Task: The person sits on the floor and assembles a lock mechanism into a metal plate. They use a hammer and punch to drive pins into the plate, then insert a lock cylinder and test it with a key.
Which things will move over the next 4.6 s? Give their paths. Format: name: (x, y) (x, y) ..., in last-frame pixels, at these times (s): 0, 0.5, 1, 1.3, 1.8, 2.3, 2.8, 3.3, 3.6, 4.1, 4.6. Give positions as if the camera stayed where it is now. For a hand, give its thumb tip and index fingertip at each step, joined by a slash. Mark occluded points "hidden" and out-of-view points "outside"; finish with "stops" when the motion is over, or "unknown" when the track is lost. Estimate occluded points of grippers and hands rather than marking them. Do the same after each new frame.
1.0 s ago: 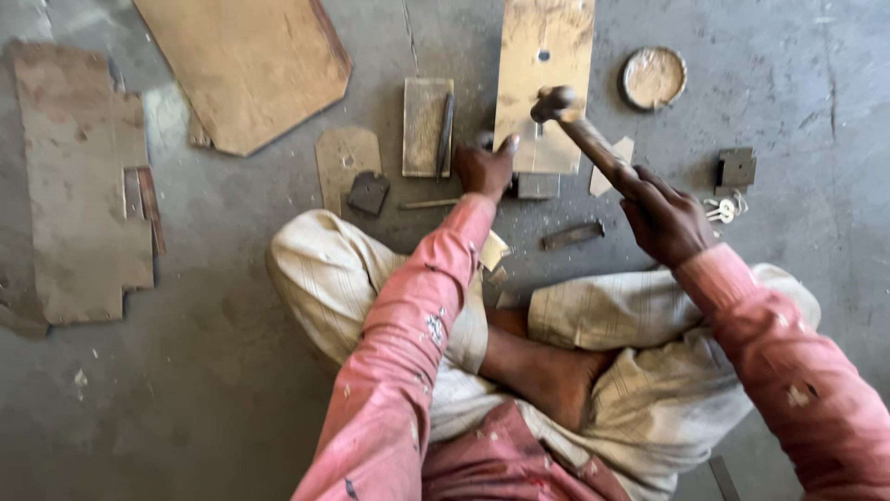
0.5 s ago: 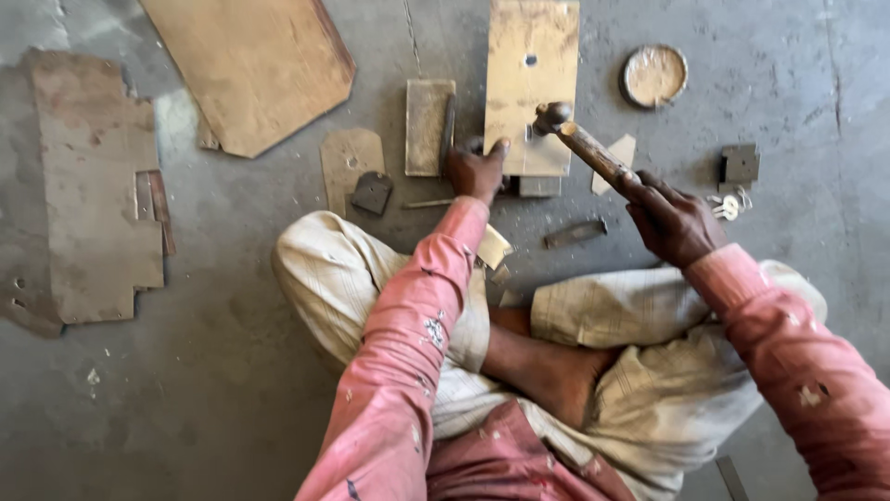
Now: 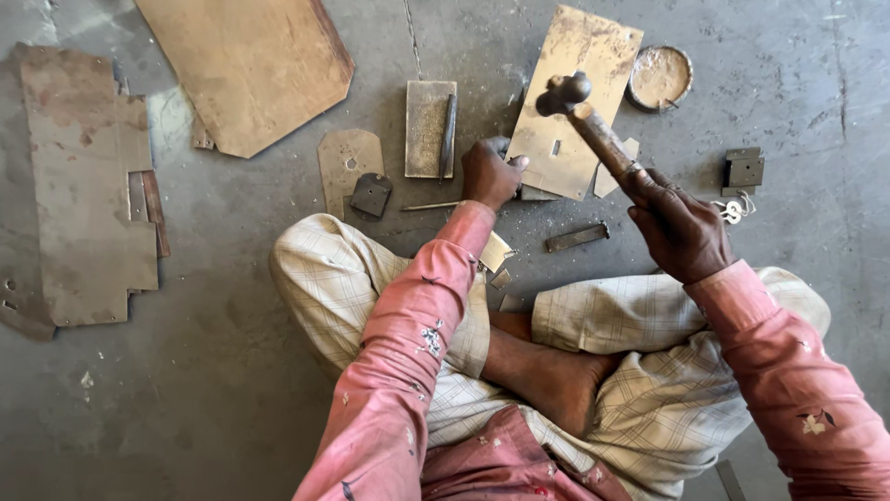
wooden-handled hammer: (620, 167) (601, 175) (622, 185) (640, 161) (612, 363) (602, 373) stops
rectangular brass plate with two holes: (574, 102) (577, 101) (558, 101) (540, 114) (561, 134) stops
dark lock mechanism with rounded flanges: (370, 195) (370, 195) (370, 195) (370, 195) (370, 195) (393, 213) (614, 172) (609, 106) (594, 93) (580, 100) (566, 109)
left hand: (527, 159)/(519, 147) (534, 158)/(512, 150) (521, 162)/(505, 159) (515, 173)/(503, 179) (524, 182)/(503, 174) (401, 213)/(372, 189) (549, 195)/(553, 139) (553, 209)/(551, 120) (557, 202)/(539, 126) (555, 205)/(537, 134) (552, 210)/(542, 148)
right hand: (633, 211)/(638, 174) (616, 213)/(609, 182) (642, 222)/(635, 193) (648, 210)/(655, 173) (597, 360)/(600, 331) (613, 254)/(612, 240) (598, 198)/(608, 178) (575, 206)/(591, 137) (569, 196)/(576, 140) stops

